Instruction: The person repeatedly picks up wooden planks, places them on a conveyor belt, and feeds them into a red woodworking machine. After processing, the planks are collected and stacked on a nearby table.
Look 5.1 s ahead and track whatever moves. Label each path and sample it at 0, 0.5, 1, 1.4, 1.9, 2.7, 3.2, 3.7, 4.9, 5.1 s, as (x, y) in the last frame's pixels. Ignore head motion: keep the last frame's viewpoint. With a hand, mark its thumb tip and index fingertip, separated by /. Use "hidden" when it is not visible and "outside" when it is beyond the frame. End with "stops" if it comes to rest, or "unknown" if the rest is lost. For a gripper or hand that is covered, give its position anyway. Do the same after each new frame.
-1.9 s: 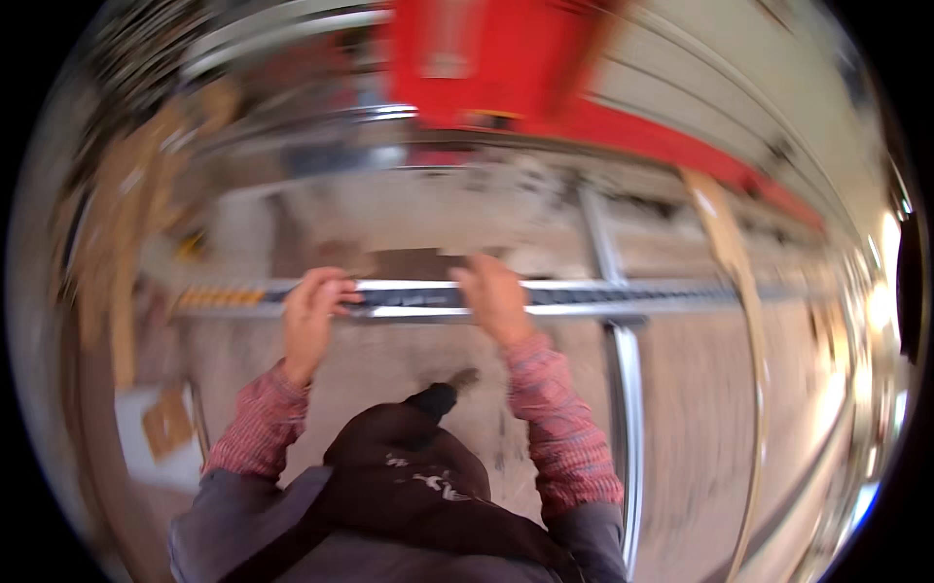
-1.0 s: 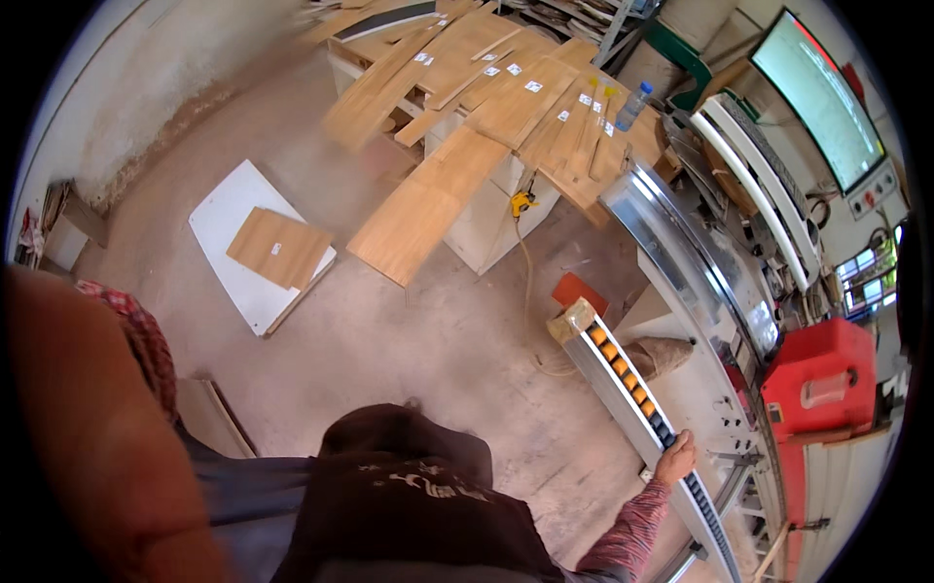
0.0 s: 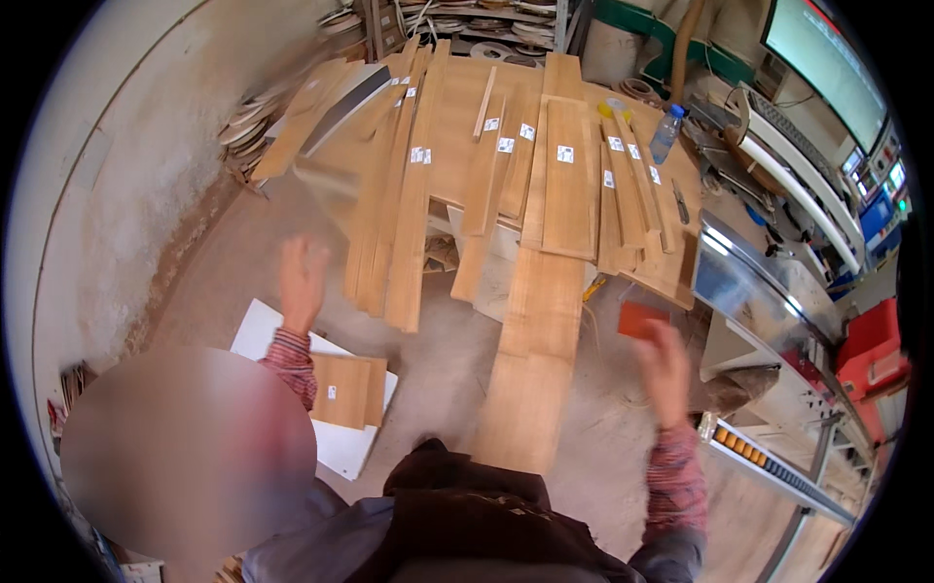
bundle of long wooden planks with white labels: (413, 197) (425, 192) (417, 196) (407, 218) (425, 417) outside outside outside outside outside
long narrow wooden plank: (371, 189) (388, 208) (380, 206) (368, 197) hidden hidden hidden hidden hidden hidden
left hand: (323, 254)/(310, 240) (386, 240)/(396, 241) (370, 248)/(372, 246) (409, 213)/(416, 211) (442, 220)/(471, 231) (670, 561)/(681, 569) outside outside (680, 582)/outside (680, 582)/outside
right hand: (644, 346)/(649, 324) (423, 255)/(441, 255) (428, 277)/(430, 280) (425, 376)/(437, 364) (390, 570)/(407, 539) outside outside outside outside outside

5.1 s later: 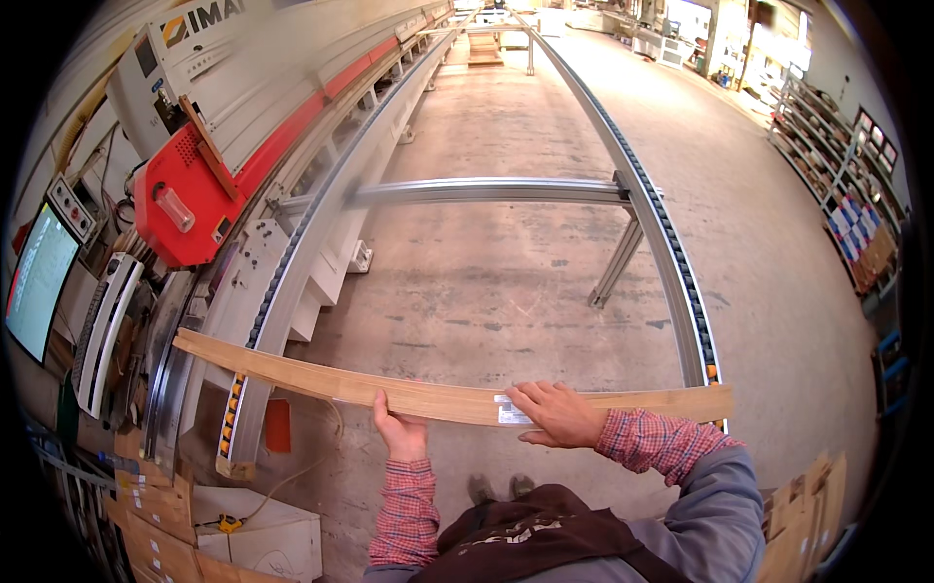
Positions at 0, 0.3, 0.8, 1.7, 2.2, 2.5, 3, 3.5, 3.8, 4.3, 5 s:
bundle of long wooden planks with white labels: (452, 402) (453, 403) (453, 404) (451, 405) (451, 403) (451, 403) (451, 403) (451, 404) (451, 404) (451, 404) (397, 386)
left hand: (377, 391)/(392, 380) (377, 390)/(391, 381) (375, 389)/(389, 382) (383, 388)/(391, 382) (385, 387)/(392, 382) (385, 386)/(392, 382) (386, 385)/(395, 381) (386, 386)/(395, 380) (385, 386)/(394, 381) (385, 386)/(395, 380) (405, 384)/(410, 378)
right hand: (527, 436)/(513, 392) (524, 436)/(514, 392) (497, 381)/(492, 379) (443, 394)/(453, 420) (443, 395)/(453, 418) (443, 393)/(452, 416) (443, 393)/(453, 416) (444, 395)/(452, 414) (443, 394)/(453, 414) (443, 394)/(451, 414) (476, 406)/(470, 411)

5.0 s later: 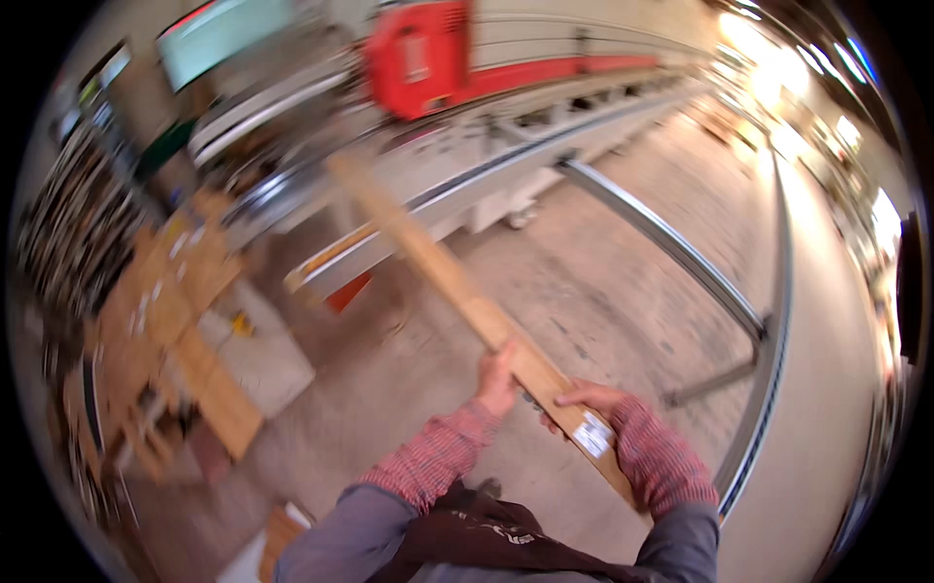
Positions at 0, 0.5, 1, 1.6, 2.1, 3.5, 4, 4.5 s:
bundle of long wooden planks with white labels: (504, 335) (414, 370) (217, 374) (143, 342) (136, 319) (149, 336) (221, 261) hidden
left hand: (510, 339)/(514, 338) (473, 398)/(475, 381) (257, 373)/(269, 364) (163, 333)/(173, 326) (147, 306)/(159, 307) (139, 311)/(133, 306) (338, 253)/(334, 232) (342, 252)/(315, 224)
right hand: (557, 400)/(542, 400) (539, 467)/(518, 453) (315, 428)/(320, 428) (193, 390)/(212, 382) (155, 349)/(167, 345) (198, 366)/(203, 349) (411, 447)/(414, 445) (452, 436)/(452, 439)

